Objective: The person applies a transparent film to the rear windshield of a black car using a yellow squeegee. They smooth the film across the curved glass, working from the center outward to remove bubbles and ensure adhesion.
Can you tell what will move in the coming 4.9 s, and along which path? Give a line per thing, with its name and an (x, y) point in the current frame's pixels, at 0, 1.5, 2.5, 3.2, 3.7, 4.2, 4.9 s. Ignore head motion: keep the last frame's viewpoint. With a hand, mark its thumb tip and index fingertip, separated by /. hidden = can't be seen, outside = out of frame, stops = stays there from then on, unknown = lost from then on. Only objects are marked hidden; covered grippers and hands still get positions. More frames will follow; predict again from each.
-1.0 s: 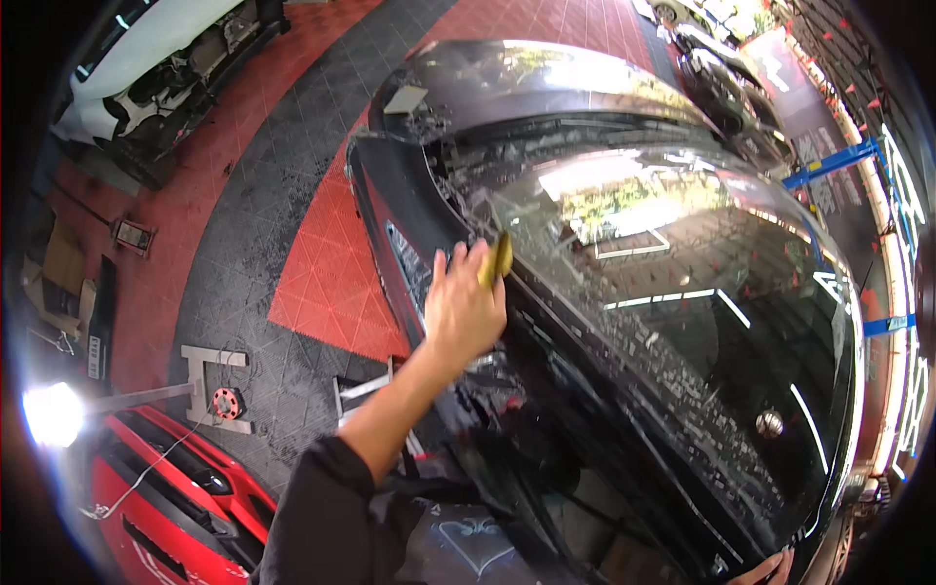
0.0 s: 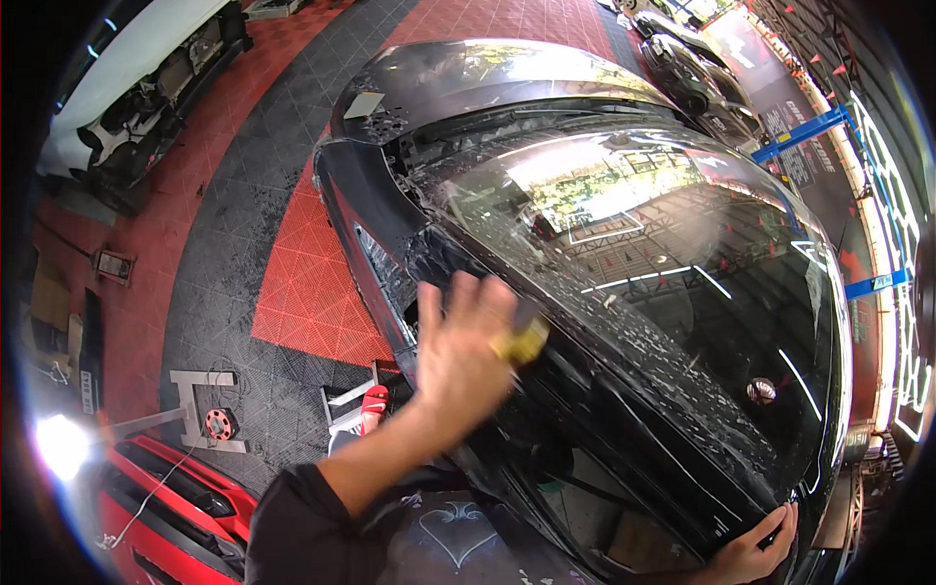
yellow and black squeegee: (525, 339) (495, 366) (580, 481) (592, 469) (555, 435) (546, 406) (470, 307)
left hand: (506, 339)/(512, 294) (492, 367)/(538, 333) (581, 456)/(631, 422) (595, 449)/(638, 417) (553, 431)/(589, 389) (546, 408)/(589, 366) (468, 322)/(479, 277)
right hand: (793, 500)/(793, 502) (768, 513)/(781, 502) (759, 516)/(773, 507) (753, 504)/(763, 503) (752, 510)/(766, 504) (762, 514)/(775, 505) (763, 518)/(776, 505)

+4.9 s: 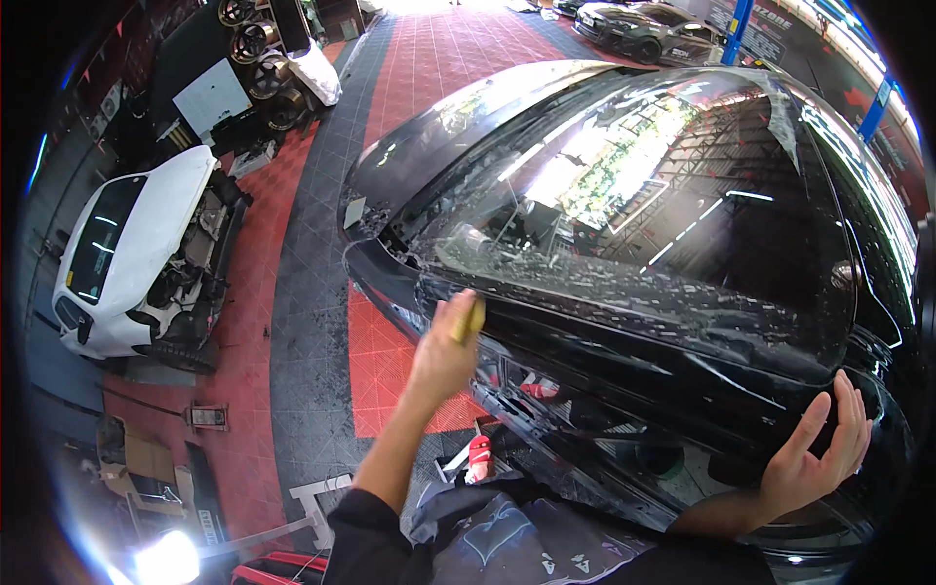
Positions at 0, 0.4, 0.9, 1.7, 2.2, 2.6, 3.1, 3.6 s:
yellow and black squeegee: (471, 319) (549, 385) (533, 379) (617, 393) (695, 422) (713, 438) (740, 544) hidden
left hand: (474, 331)/(469, 294) (542, 369)/(564, 329) (549, 372)/(561, 327) (623, 393)/(647, 341) (700, 394)/(742, 354) (712, 418)/(767, 381) (741, 564)/(747, 557) (707, 410)/(716, 381)
right hand: (827, 401)/(839, 380) (822, 394)/(839, 377) (809, 386)/(830, 374) (860, 506)/(878, 477) (846, 459)/(872, 441) (842, 458)/(869, 438) outside/(771, 517) (813, 496)/(864, 474)

